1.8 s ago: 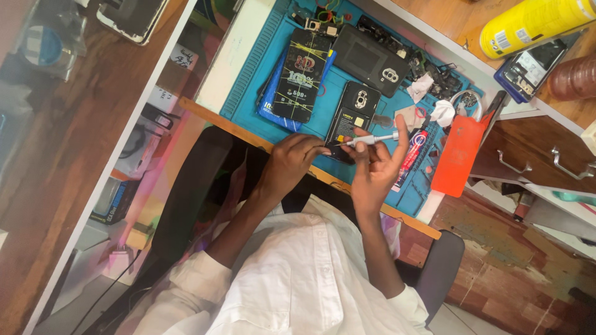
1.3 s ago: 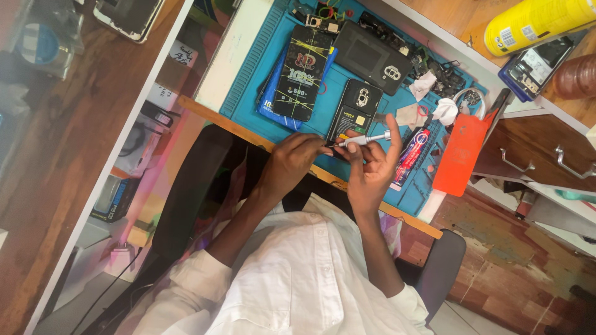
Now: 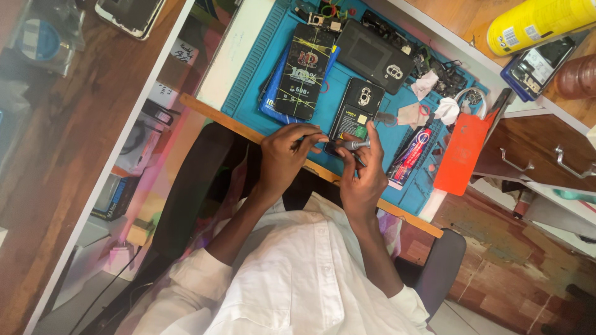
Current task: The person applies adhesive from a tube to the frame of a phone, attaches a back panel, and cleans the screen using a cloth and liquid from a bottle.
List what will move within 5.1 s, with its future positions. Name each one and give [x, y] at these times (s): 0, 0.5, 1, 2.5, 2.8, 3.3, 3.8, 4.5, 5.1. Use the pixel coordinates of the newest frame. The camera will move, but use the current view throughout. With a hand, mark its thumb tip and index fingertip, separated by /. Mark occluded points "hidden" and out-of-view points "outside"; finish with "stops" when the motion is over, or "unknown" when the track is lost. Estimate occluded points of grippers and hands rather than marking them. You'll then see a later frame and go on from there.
silver precision screwdriver: [352, 145] [360, 143] [365, 142] [339, 150] [338, 150] [344, 148] [336, 149] [383, 138] [371, 143]
left hand: [319, 135]/[319, 129] [320, 139]/[321, 138] [330, 142]/[321, 143] [328, 142]/[323, 141] [322, 133]/[326, 132] [324, 135]/[318, 134] [317, 138]/[316, 133] [331, 153]/[325, 146] [339, 151]/[335, 144]
right hand: [346, 149]/[371, 122] [349, 147]/[384, 120] [351, 150]/[389, 119] [329, 160]/[342, 138] [345, 161]/[337, 139] [337, 158]/[347, 135] [343, 156]/[336, 135] [375, 142]/[416, 123] [362, 147]/[403, 122]

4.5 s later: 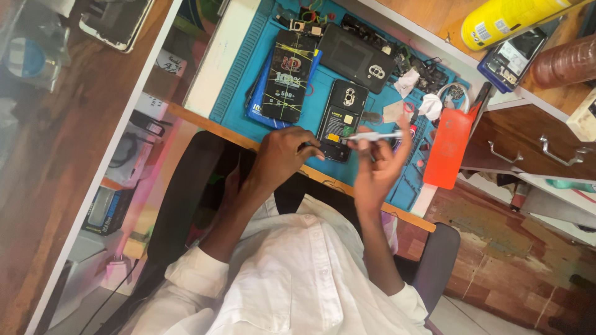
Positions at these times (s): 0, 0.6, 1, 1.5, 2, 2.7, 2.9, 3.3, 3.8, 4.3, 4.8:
silver precision screwdriver: [371, 136] [359, 141] [356, 143] [350, 147] [340, 150] [341, 149] [342, 149] hidden hidden hidden [453, 127]
left hand: [322, 154]/[315, 147] [330, 151]/[326, 144] [331, 155]/[326, 148] [321, 147]/[323, 136] [321, 146]/[322, 135] [318, 140]/[322, 133] [318, 139]/[323, 134] [321, 137]/[325, 130] [320, 137]/[322, 129] [319, 138]/[322, 129] [324, 137]/[325, 128]
right hand: [363, 140]/[402, 120] [350, 146]/[390, 119] [347, 148]/[382, 121] [350, 154]/[371, 125] [342, 157]/[342, 134] [343, 162]/[330, 140] [334, 152]/[346, 131] [344, 157]/[334, 135] [333, 156]/[335, 138] [342, 156]/[332, 136] [440, 127]/[437, 123]

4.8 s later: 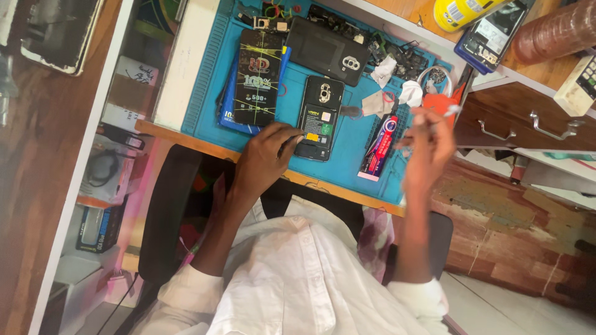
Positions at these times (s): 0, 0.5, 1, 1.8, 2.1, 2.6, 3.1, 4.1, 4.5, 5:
silver precision screwdriver: [428, 118] [445, 84] hidden hidden hidden [413, 133] [335, 160] [329, 137] [329, 137] [338, 139]
left hand: [300, 140]/[300, 131] [300, 143]/[301, 134] [300, 142]/[300, 134] [300, 142]/[300, 133] [299, 142]/[300, 133] [304, 145]/[301, 135] [304, 156]/[302, 148] [292, 147]/[295, 141] [291, 147]/[294, 141] [287, 142]/[294, 136]
right hand: [416, 119]/[413, 115] [442, 84]/[444, 76] [442, 81]/[446, 80] [442, 81]/[445, 77] [447, 80]/[450, 79] [395, 126]/[400, 125] [314, 153]/[312, 155] [333, 137]/[352, 108] [332, 138]/[351, 109] [338, 139]/[369, 112]

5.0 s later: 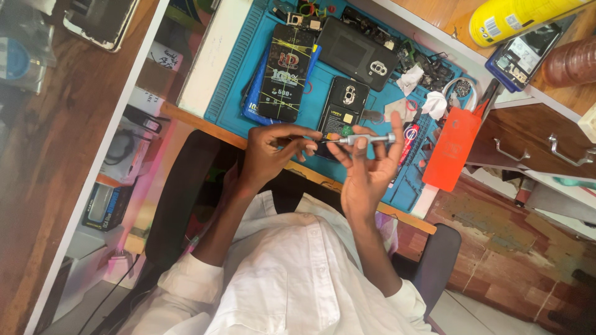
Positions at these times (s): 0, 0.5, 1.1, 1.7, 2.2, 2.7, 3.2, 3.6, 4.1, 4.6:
silver precision screwdriver: [360, 140] [362, 142] [360, 141] [336, 148] [339, 145] [341, 144] [337, 146] [336, 146] [338, 147] [334, 143]
left hand: [308, 138]/[315, 133] [320, 147]/[320, 133] [320, 146]/[320, 133] [318, 146]/[319, 131] [320, 146]/[320, 131] [320, 146]/[320, 131] [320, 146]/[319, 132] [321, 146]/[320, 115] [321, 146]/[322, 121] [323, 124]/[322, 111]
right hand: [361, 140]/[394, 115] [356, 144]/[391, 118] [353, 142]/[389, 116] [342, 159]/[333, 132] [346, 150]/[337, 127] [336, 153]/[342, 124] [347, 151]/[331, 126] [331, 152]/[333, 126] [344, 152]/[336, 130] [345, 155]/[331, 130]

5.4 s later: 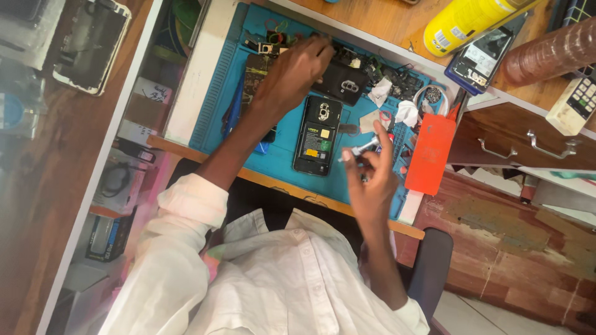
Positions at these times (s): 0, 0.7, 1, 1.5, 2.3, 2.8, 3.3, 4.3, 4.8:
silver precision screwdriver: [365, 147] [344, 168] [344, 168] [344, 168] hidden hidden hidden hidden hidden
black phone back panel: [337, 80] [249, 93] [225, 131] [263, 151] [344, 150] [377, 155] [346, 176] [334, 181] [334, 177]
red and blue adhesive tube: [366, 158] [366, 158] [366, 158] [366, 158] [384, 183] [456, 184] [438, 186] [353, 196] [346, 192]
left hand: [313, 68]/[327, 52] [236, 112]/[239, 95] [229, 147]/[225, 124] [264, 140]/[286, 127] [332, 120]/[365, 131] [384, 133]/[398, 145] [343, 139]/[374, 117] [296, 128]/[359, 124] [294, 128]/[355, 124]
right hand: [346, 151]/[375, 125] [342, 143]/[352, 132] [303, 151]/[317, 127] [387, 140]/[397, 140] [384, 184]/[381, 165] [462, 189]/[462, 187] [467, 170]/[426, 172] [380, 204]/[372, 162] [372, 201]/[369, 160]

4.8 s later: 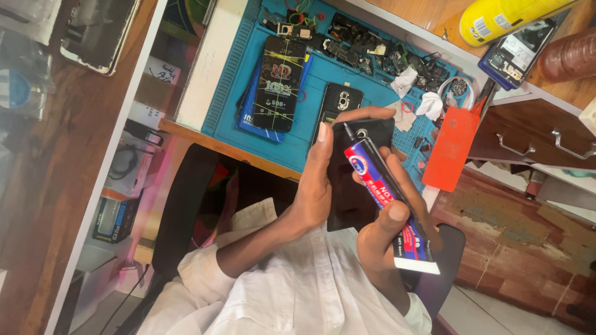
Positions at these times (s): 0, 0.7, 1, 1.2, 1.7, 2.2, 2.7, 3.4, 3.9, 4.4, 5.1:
black phone back panel: [356, 175] [353, 175] [354, 174] [354, 174] [353, 173] [354, 172] [352, 173] [353, 173] [352, 172] [353, 159] [375, 182]
red and blue adhesive tube: [388, 201] [379, 204] [386, 201] [395, 199] [394, 198] [405, 194] [409, 192] [413, 190] [412, 191] [440, 206] [465, 169]
left hand: [317, 120]/[381, 118] [310, 131]/[376, 113] [310, 132]/[375, 112] [311, 133]/[375, 109] [311, 134]/[377, 112] [322, 153]/[332, 119] [316, 140]/[355, 122] [316, 140]/[356, 128] [319, 152]/[335, 119] [303, 153]/[348, 106] [352, 122]/[409, 130]
right hand: [399, 204]/[394, 159] [395, 204]/[387, 161] [401, 203]/[397, 162] [407, 201]/[405, 159] [410, 199]/[406, 157] [421, 192]/[417, 153] [425, 189]/[419, 154] [432, 187]/[425, 154] [431, 188]/[424, 155] [467, 207]/[448, 164] [499, 166]/[446, 142]

